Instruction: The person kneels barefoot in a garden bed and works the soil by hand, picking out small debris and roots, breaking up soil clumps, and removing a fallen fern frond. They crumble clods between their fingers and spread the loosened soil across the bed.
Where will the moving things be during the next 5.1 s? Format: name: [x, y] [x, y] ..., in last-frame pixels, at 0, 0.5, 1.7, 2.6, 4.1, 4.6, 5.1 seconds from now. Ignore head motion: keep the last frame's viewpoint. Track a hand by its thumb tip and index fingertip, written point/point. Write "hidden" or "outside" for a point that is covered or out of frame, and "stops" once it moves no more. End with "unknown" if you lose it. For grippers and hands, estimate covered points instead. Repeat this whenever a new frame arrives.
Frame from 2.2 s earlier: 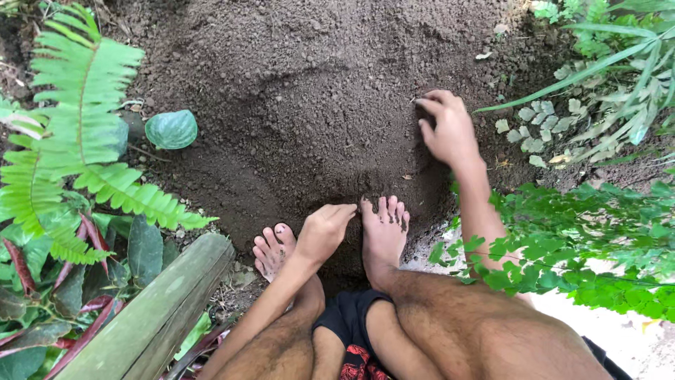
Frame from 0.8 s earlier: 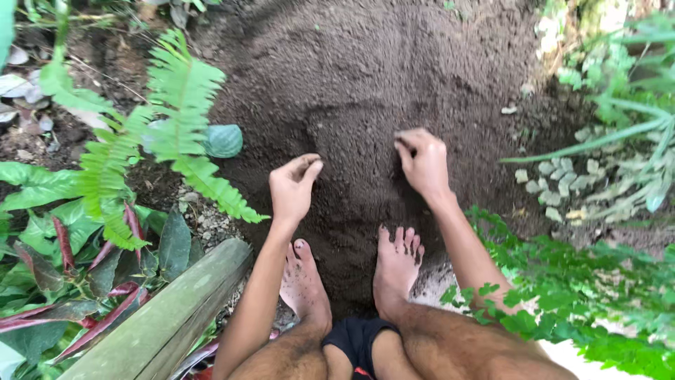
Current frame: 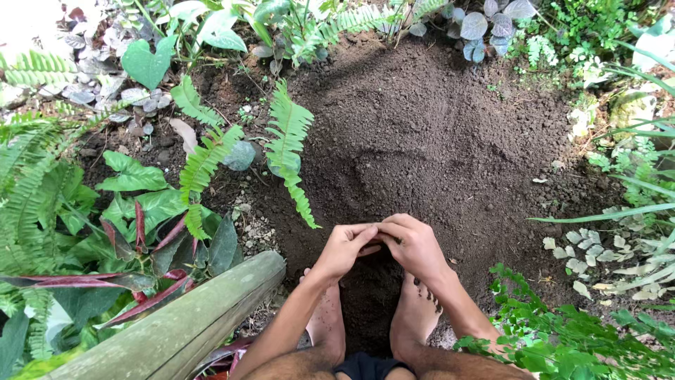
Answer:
left hand: [369, 228]/[382, 229] [366, 245]/[377, 249] [346, 237]/[351, 234] [364, 236]/[378, 237] [369, 228]/[369, 231] [370, 226]/[383, 217] [341, 216]/[383, 200]
right hand: [382, 235]/[378, 224] [381, 249]/[366, 236] [473, 186]/[477, 174] [385, 247]/[363, 221] [415, 227]/[417, 214] [404, 231]/[398, 220] [376, 221]/[384, 170]

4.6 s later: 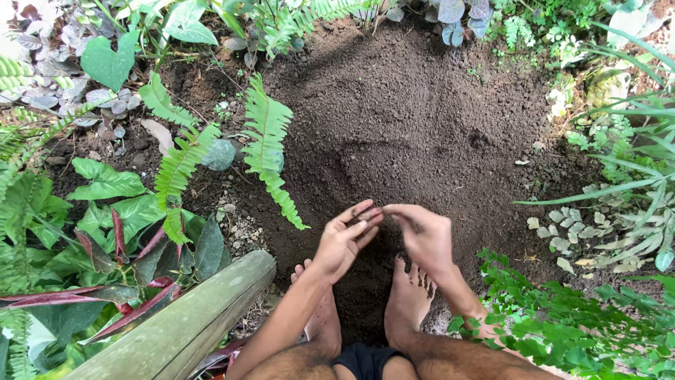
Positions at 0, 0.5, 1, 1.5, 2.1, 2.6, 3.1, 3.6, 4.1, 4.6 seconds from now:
loose dark brown soil: [385, 158] [385, 158] [385, 158] [375, 186] [370, 178] [388, 170] [378, 182] [379, 184] [377, 177] [391, 174]
left hand: [358, 216]/[370, 207] [328, 209]/[369, 190] [314, 214]/[295, 182] [333, 192]/[359, 181] [314, 178]/[288, 158] [333, 180]/[359, 172] [306, 173]/[329, 162] [317, 191]/[303, 167] [326, 177]/[346, 167] [333, 189]/[316, 162]
right hand: [391, 219]/[385, 209] [363, 212]/[368, 160] [411, 182]/[433, 153] [422, 187]/[403, 181] [448, 159]/[466, 128] [453, 158]/[428, 150] [430, 162]/[413, 153] [442, 141]/[436, 129] [432, 159]/[416, 154] [427, 178]/[422, 156]

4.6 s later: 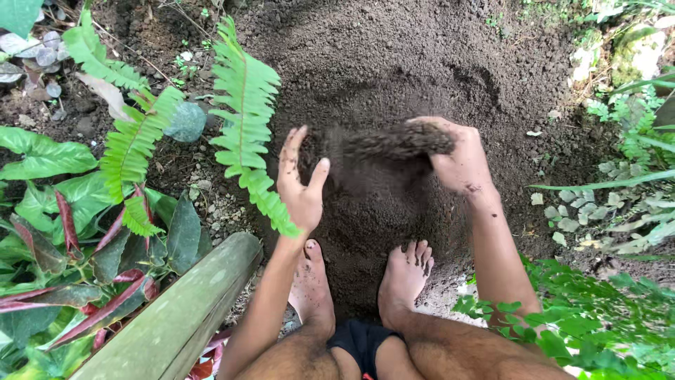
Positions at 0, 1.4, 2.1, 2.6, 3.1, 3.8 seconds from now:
loose dark brown soil: [390, 142] [382, 123] [382, 123] [382, 123] [382, 123] [347, 110]
left hand: [327, 162]/[307, 131] [345, 210]/[333, 201] [378, 212]/[386, 198] [355, 198]/[369, 196] [316, 184]/[322, 177] [298, 93]/[320, 86]
right hand: [431, 149]/[427, 123] [400, 135]/[395, 130] [417, 202]/[400, 187] [368, 227]/[362, 202] [297, 187]/[284, 167] [400, 73]/[384, 69]

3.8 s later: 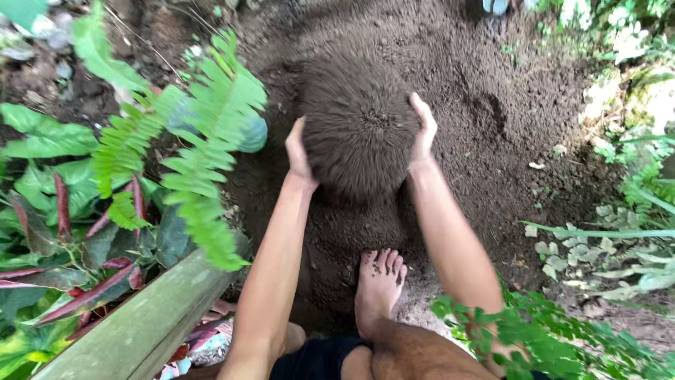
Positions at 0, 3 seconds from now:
loose dark brown soil: [356, 125] [290, 151]
left hand: [308, 104]/[332, 98] [373, 153]/[386, 131]

